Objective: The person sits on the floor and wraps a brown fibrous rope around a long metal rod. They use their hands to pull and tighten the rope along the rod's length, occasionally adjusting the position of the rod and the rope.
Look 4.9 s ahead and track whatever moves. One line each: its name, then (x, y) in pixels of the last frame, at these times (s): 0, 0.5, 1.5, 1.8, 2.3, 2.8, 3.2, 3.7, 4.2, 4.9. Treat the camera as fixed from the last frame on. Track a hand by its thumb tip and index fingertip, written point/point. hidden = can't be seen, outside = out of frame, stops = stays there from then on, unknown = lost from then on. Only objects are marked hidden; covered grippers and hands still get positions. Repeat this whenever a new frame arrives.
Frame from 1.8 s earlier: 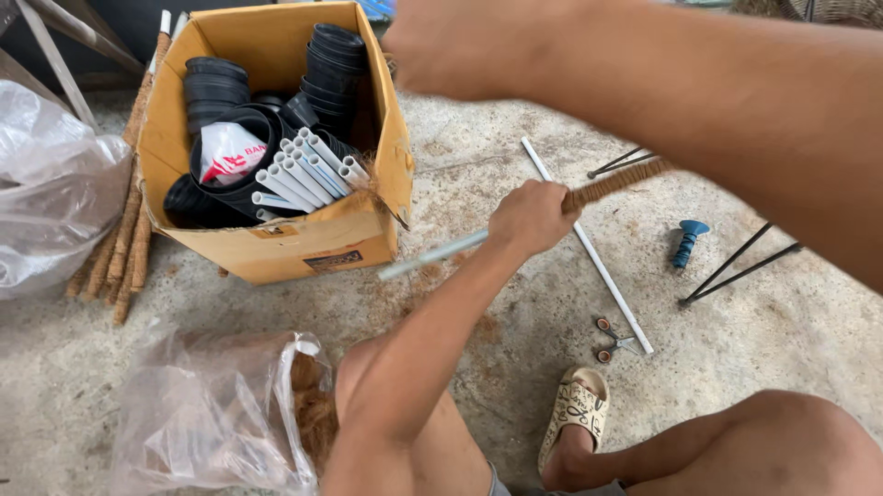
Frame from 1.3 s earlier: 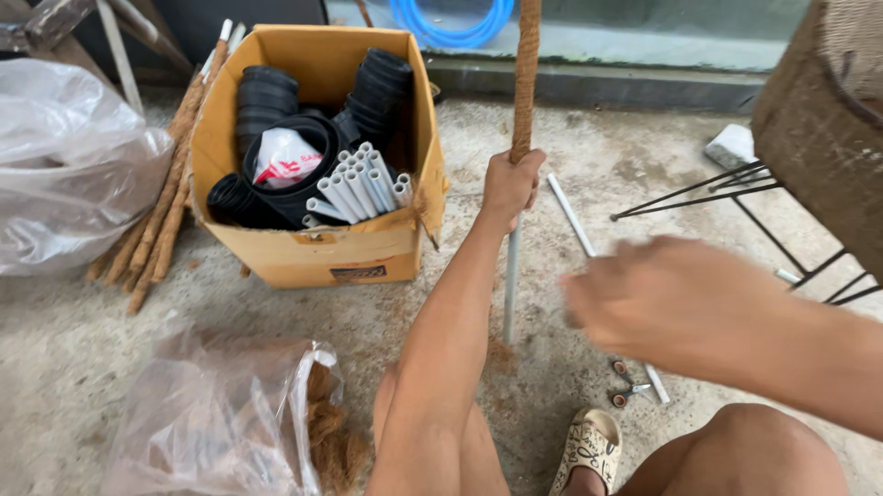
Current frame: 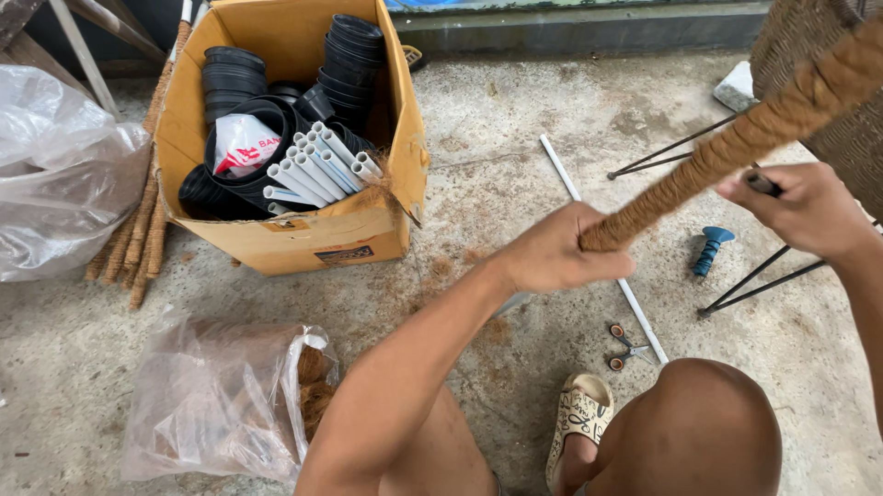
pipe wrapped in brown coir fibre: (648, 207) (528, 140) (522, 130) (513, 124) (530, 160) (546, 205) (490, 162) (456, 155) (478, 155) (493, 142)
small spool of black thread: (762, 183) (828, 212) (694, 421) (658, 421) (819, 250) (739, 180) (802, 175) (794, 180) (785, 187) (587, 149)
left hand: (633, 270)/(594, 271) (519, 173)/(506, 174) (514, 157)/(503, 178) (524, 160)/(515, 186) (553, 227)/(532, 224) (570, 274)/(531, 275) (489, 199)/(484, 215) (469, 193)/(459, 203) (517, 201)/(503, 210) (521, 176)/(501, 197)
right hand: (730, 193)/(735, 207) (758, 214)/(790, 242) (654, 404)/(660, 425) (624, 428)/(642, 435) (769, 240)/(804, 288) (703, 190)/(749, 219) (777, 167)/(760, 206) (616, 215)/(633, 228) (823, 173)/(762, 188) (601, 154)/(601, 152)

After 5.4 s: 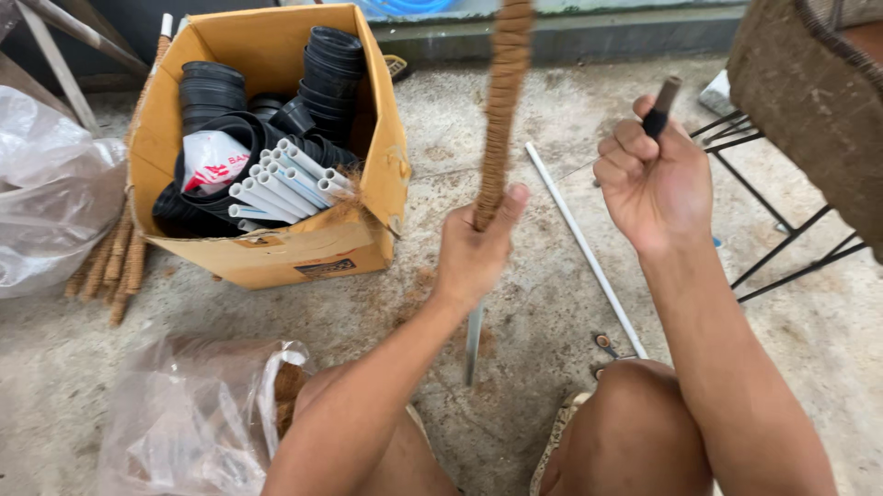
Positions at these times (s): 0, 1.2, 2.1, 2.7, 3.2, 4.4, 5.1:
pipe wrapped in brown coir fibre: (494, 172) (490, 150) (555, 173) (557, 195) (549, 184) (548, 191) (560, 200)
small spool of black thread: (657, 118) (523, 293) (581, 188) (582, 198) (569, 190) (581, 175) (603, 193)
left hand: (522, 197)/(504, 244) (506, 185)/(497, 214) (548, 222)/(537, 244) (551, 259)/(536, 270) (504, 208)/(539, 245) (493, 216)/(523, 224) (523, 224)/(551, 248)
right hand: (648, 111)/(641, 115) (537, 291)/(539, 291) (540, 181)/(543, 198) (539, 204)/(527, 207) (533, 190)/(524, 207) (549, 168)/(539, 198) (564, 195)/(542, 210)

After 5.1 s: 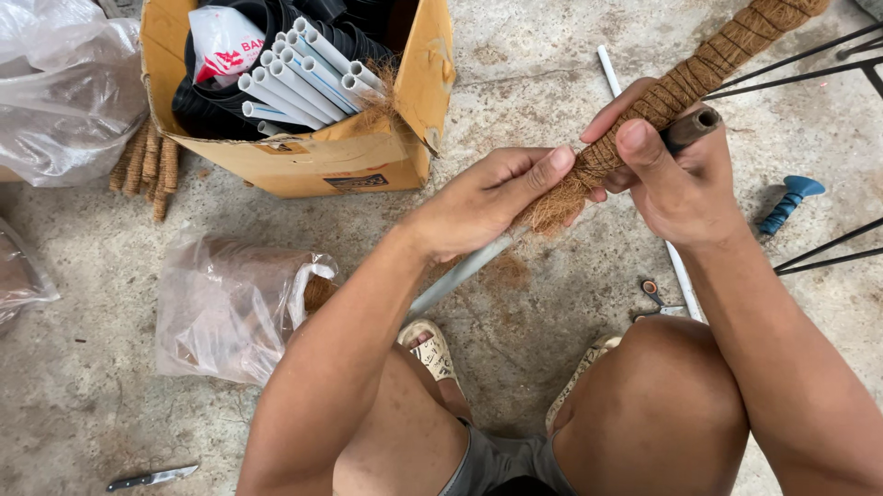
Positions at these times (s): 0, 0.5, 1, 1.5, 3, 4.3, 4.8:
pipe wrapped in brown coir fibre: (624, 134) (616, 128) (588, 128) (604, 109) (598, 130) (540, 349) (610, 271)
small spool of black thread: (687, 131) (663, 141) (642, 137) (596, 161) (724, 157) (540, 243) (553, 189)
left hand: (569, 160)/(596, 192) (599, 196)/(563, 195) (561, 169)/(552, 158) (555, 141)/(538, 160) (605, 185)/(573, 210) (493, 326)/(485, 319) (550, 267)/(536, 269)
right hand: (632, 129)/(596, 143) (598, 138)/(580, 154) (585, 120)/(571, 129) (546, 137)/(584, 178) (677, 157)/(717, 211) (498, 263)/(575, 266) (515, 206)/(577, 230)

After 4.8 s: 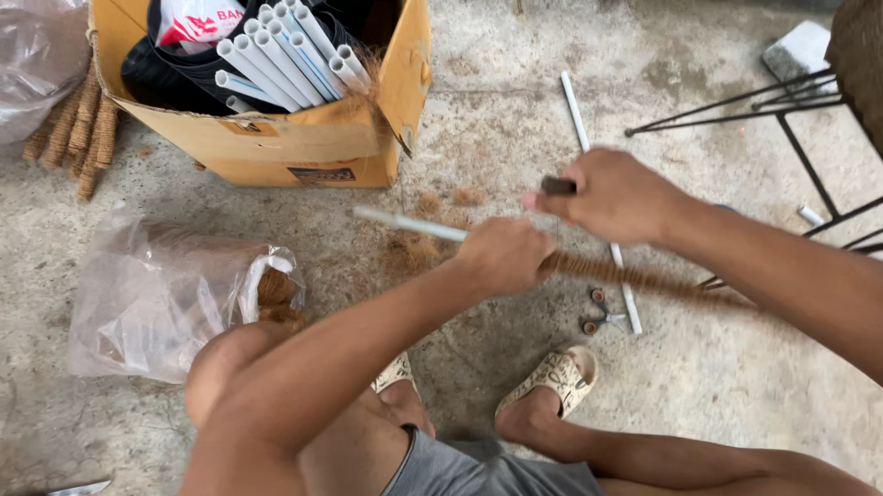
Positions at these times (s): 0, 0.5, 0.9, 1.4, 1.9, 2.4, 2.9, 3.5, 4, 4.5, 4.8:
pipe wrapped in brown coir fibre: (593, 270) (519, 211) (496, 225) (495, 225) (494, 227) (505, 234) (511, 239) (572, 335) (570, 426) (576, 410) (598, 357)
small spool of black thread: (560, 186) (503, 266) (472, 284) (485, 281) (469, 285) (453, 290) (559, 282) (559, 293) (555, 335) (591, 321) (544, 293)
left hand: (536, 266)/(522, 267) (515, 233)/(503, 244) (500, 242)/(493, 263) (506, 238)/(495, 263) (501, 238)/(494, 262) (506, 251)/(504, 262) (511, 256)/(507, 269) (551, 348)/(552, 341) (538, 413)/(530, 397) (538, 377)/(543, 367) (563, 350)/(557, 346)
right hand: (522, 201)/(580, 227) (487, 259)/(499, 265) (460, 281)/(479, 291) (469, 277)/(490, 290) (463, 287)/(476, 292) (452, 293)/(458, 291) (546, 274)/(555, 299) (540, 301)/(562, 313) (532, 347)/(586, 357) (565, 332)/(616, 354) (520, 306)/(557, 325)

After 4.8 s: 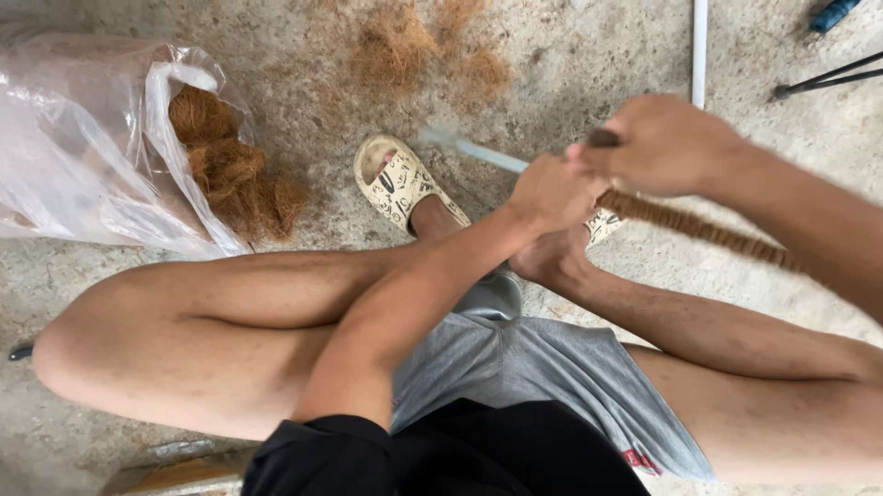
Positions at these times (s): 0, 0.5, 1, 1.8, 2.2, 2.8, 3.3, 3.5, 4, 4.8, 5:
pipe wrapped in brown coir fibre: (648, 212) (620, 52) (586, 29) (616, 103) (624, 259) (596, 291) (670, 182) (643, 99) (611, 69) (596, 57) (595, 62)
small spool of black thread: (604, 139) (552, 142) (553, 138) (616, 159) (641, 167) (665, 195) (550, 141) (524, 127) (508, 125) (605, 162) (628, 142)
left hand: (603, 201)/(595, 194) (599, 84)/(592, 73) (577, 62)/(569, 70) (596, 137)/(592, 142) (585, 260)/(577, 252) (564, 251)/(567, 241) (587, 185)/(579, 161) (581, 131)/(572, 119) (588, 102)/(575, 109) (591, 88)/(579, 93) (590, 94)/(571, 104)
right hand: (565, 159)/(614, 188) (539, 144)/(562, 152) (532, 124)/(551, 153) (608, 95)/(622, 122) (603, 178)/(633, 209) (625, 211)/(680, 242) (542, 151)/(558, 173) (522, 140)/(541, 138) (506, 139)/(526, 130) (581, 140)/(583, 170) (604, 130)/(605, 163)

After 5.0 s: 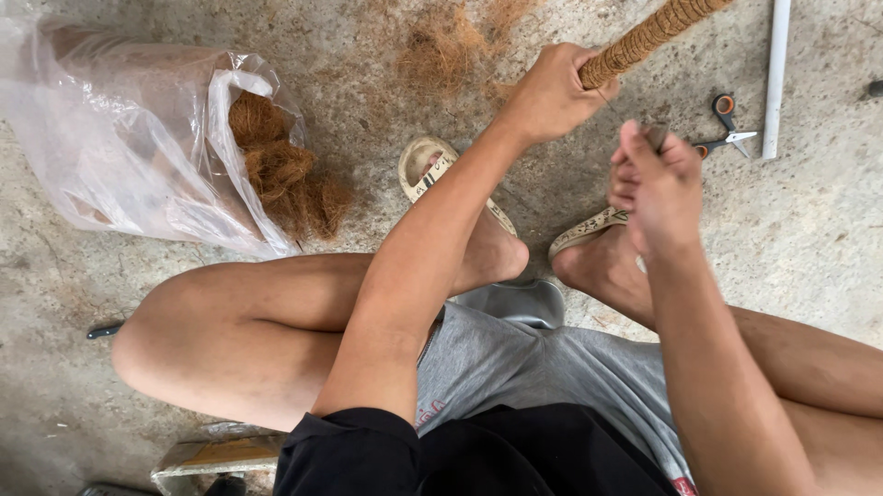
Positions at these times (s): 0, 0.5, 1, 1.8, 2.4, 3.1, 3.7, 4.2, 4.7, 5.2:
pipe wrapped in brown coir fibre: (624, 52) (654, 126) (642, 278) (624, 309) (734, 210) (647, 91) (655, 91) (643, 87) (641, 134) (630, 239)
small spool of black thread: (654, 141) (662, 160) (669, 178) (697, 212) (606, 122) (564, 151) (598, 165) (628, 164) (630, 158) (630, 153)
left hand: (618, 87)/(597, 98) (619, 155)/(603, 160) (590, 254)/(589, 242) (612, 254)/(605, 246) (623, 195)/(613, 169) (614, 115)/(616, 99) (629, 117)/(615, 88) (616, 113)/(610, 89) (607, 148)/(595, 152) (584, 220)/(577, 212)
right hand: (628, 127)/(628, 162) (664, 108)/(658, 133) (628, 199)/(678, 220) (660, 221)/(682, 251) (593, 134)/(612, 144) (554, 158)/(573, 138) (579, 156)/(594, 168) (611, 154)/(607, 182) (644, 120)/(648, 149) (617, 163)/(636, 185)

